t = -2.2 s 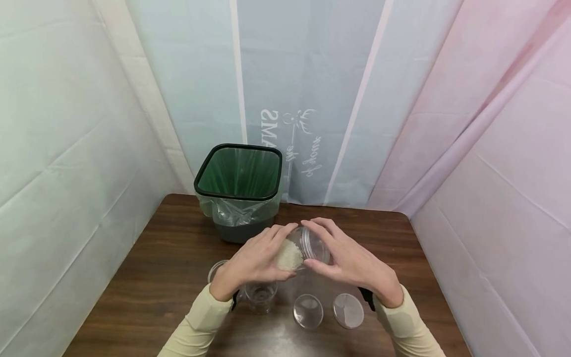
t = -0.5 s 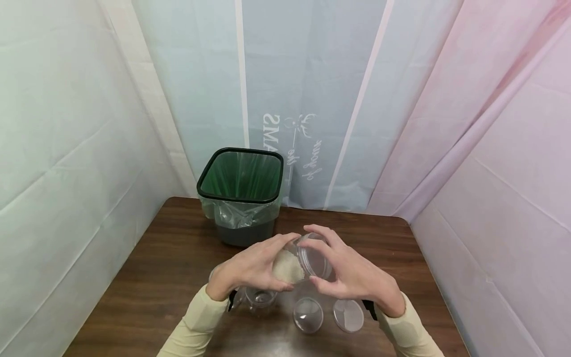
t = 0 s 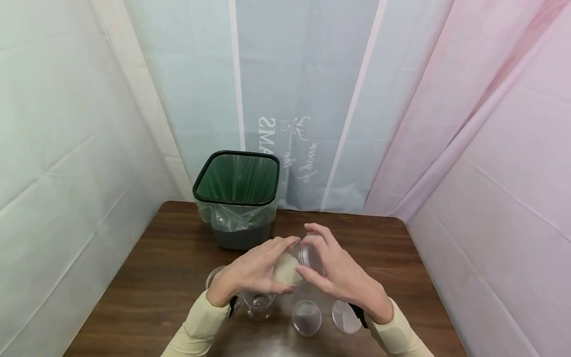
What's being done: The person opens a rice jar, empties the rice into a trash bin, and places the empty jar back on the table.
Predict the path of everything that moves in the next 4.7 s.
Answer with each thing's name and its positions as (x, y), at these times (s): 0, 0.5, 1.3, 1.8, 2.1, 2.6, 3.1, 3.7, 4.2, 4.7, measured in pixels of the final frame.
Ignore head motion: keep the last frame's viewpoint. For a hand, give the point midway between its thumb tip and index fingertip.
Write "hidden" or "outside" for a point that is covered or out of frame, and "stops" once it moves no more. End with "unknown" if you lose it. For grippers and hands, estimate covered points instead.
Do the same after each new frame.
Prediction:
clear plastic rice jar: (290, 266) (292, 262) (286, 247) (271, 216) (263, 204) (250, 191) (232, 178) (222, 168) stops
clear round jar lid: (311, 260) (315, 256) (331, 244) (344, 250) (351, 257) (359, 264) (365, 269) (375, 282) (377, 299) (375, 305)
left hand: (300, 267) (299, 265) (287, 252) (270, 221) (262, 209) (248, 195) (229, 181) (218, 171) (215, 169) (214, 168)
right hand: (304, 260) (306, 256) (328, 244) (351, 238) (359, 245) (364, 254) (367, 264) (373, 275) (374, 294) (373, 303)

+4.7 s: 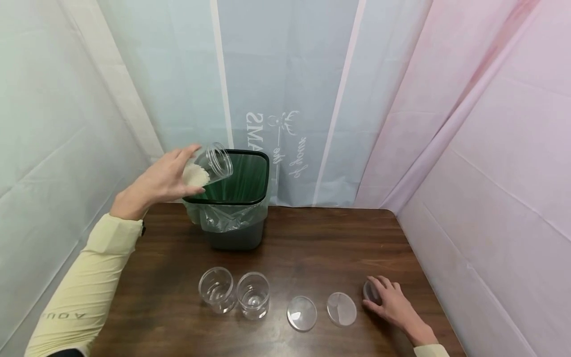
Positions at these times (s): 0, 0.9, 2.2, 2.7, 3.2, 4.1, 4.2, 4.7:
clear plastic rice jar: (208, 167) (210, 170) (208, 175) (212, 183) (214, 182) stops
left hand: (203, 169) (207, 172) (205, 175) (208, 183) (210, 179) (211, 173) stops

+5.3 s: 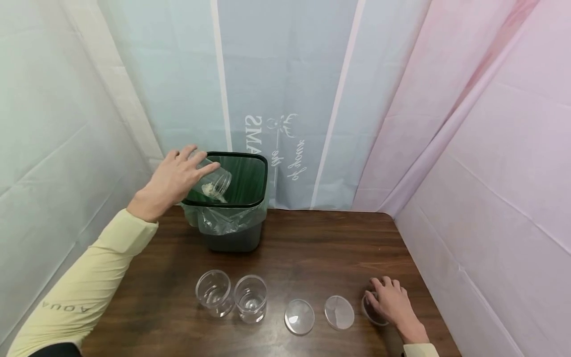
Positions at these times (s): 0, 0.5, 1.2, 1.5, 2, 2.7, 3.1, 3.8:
clear plastic rice jar: (211, 178) (216, 183) (211, 180) (210, 177) (205, 175) (194, 185) (181, 204) (166, 244)
left hand: (204, 171) (213, 179) (211, 179) (205, 174) (201, 176) (191, 191) (178, 211) (165, 250)
right hand: (374, 292) (375, 283) (368, 287) (371, 287) (366, 281) (363, 267) (358, 260) (346, 258)

